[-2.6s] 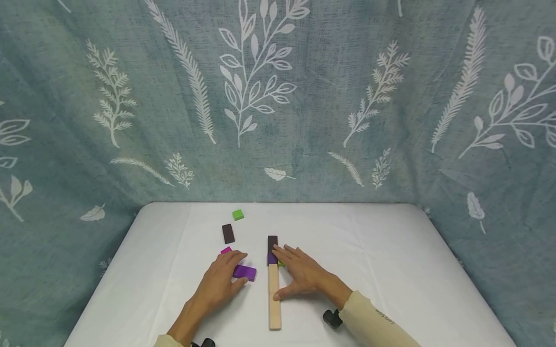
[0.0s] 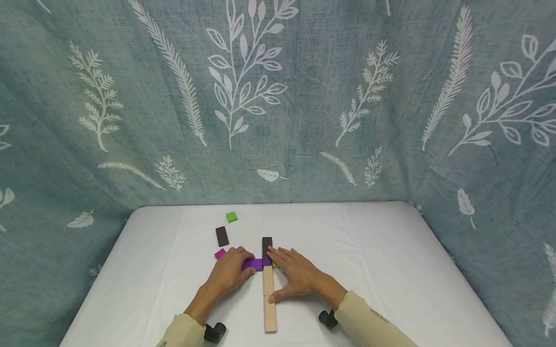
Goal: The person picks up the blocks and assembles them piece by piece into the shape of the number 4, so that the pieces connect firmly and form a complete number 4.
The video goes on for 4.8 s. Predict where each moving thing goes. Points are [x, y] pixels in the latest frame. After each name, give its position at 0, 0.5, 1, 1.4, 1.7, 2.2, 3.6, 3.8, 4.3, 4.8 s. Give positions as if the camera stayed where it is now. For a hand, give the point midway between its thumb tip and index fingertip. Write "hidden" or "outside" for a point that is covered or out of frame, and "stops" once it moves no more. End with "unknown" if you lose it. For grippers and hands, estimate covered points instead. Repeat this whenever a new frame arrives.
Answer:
left hand: [262, 260] [262, 259] [262, 259] [262, 258] [263, 258] [263, 258] [232, 251] [225, 253] stops

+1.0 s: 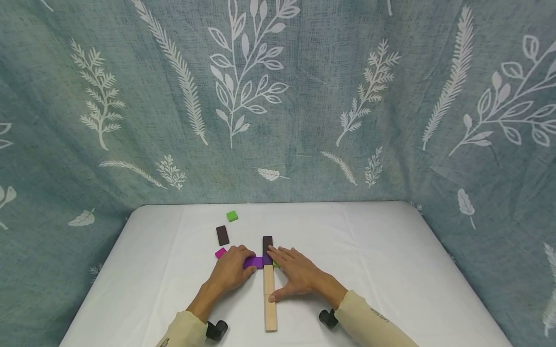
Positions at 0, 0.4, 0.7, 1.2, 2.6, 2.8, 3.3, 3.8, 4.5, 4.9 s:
left hand: [262, 258] [262, 257] [264, 257] [263, 257] [232, 250] [226, 252] [226, 253] stops

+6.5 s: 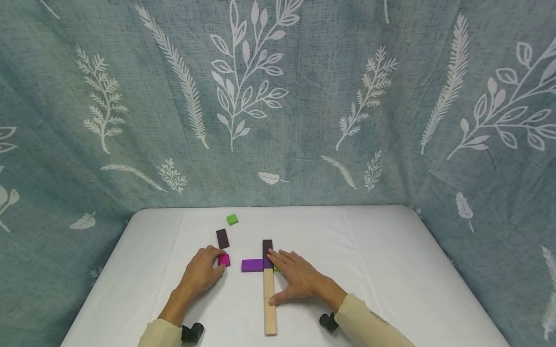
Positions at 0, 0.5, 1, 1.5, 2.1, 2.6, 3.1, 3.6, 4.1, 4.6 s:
magenta square block: [223, 260] [229, 261] [233, 264] stops
left hand: [233, 257] [238, 258] [241, 260] [244, 261] [244, 261] [245, 261] [241, 260] [235, 254] [230, 245] [229, 238]

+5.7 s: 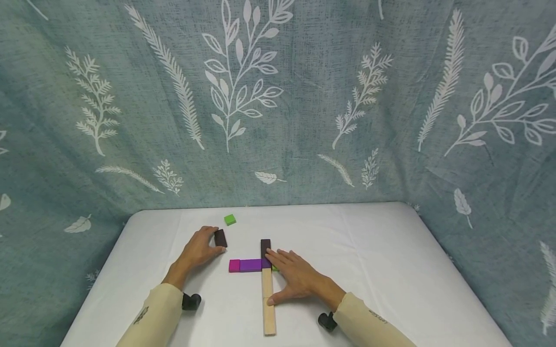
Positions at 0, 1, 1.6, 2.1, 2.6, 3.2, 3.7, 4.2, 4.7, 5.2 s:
dark brown rectangular block: [221, 239] [224, 241] [231, 244] [234, 246] stops
left hand: [229, 236] [233, 236] [241, 239] [245, 242] stops

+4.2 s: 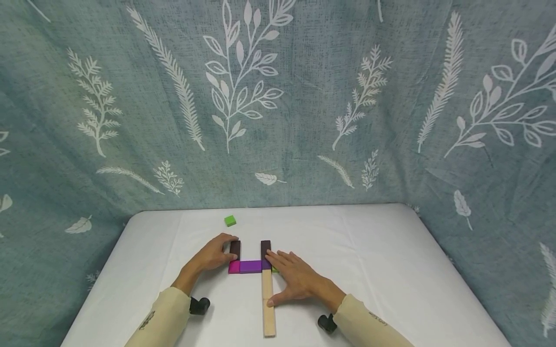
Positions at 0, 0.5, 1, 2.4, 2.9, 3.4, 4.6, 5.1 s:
left hand: [245, 245] [245, 246] [245, 246] [238, 230] [232, 223] [235, 218] [239, 217] [240, 221]

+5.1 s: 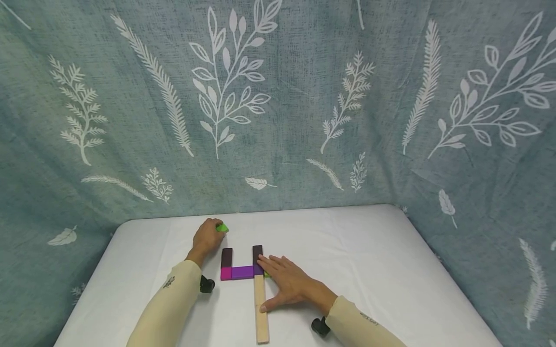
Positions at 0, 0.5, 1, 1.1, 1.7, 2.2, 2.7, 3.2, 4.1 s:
green square block: [222, 227] [223, 231] [228, 236] [229, 238] [227, 241] stops
left hand: [231, 226] [231, 229] [237, 234] [237, 235] [236, 239] stops

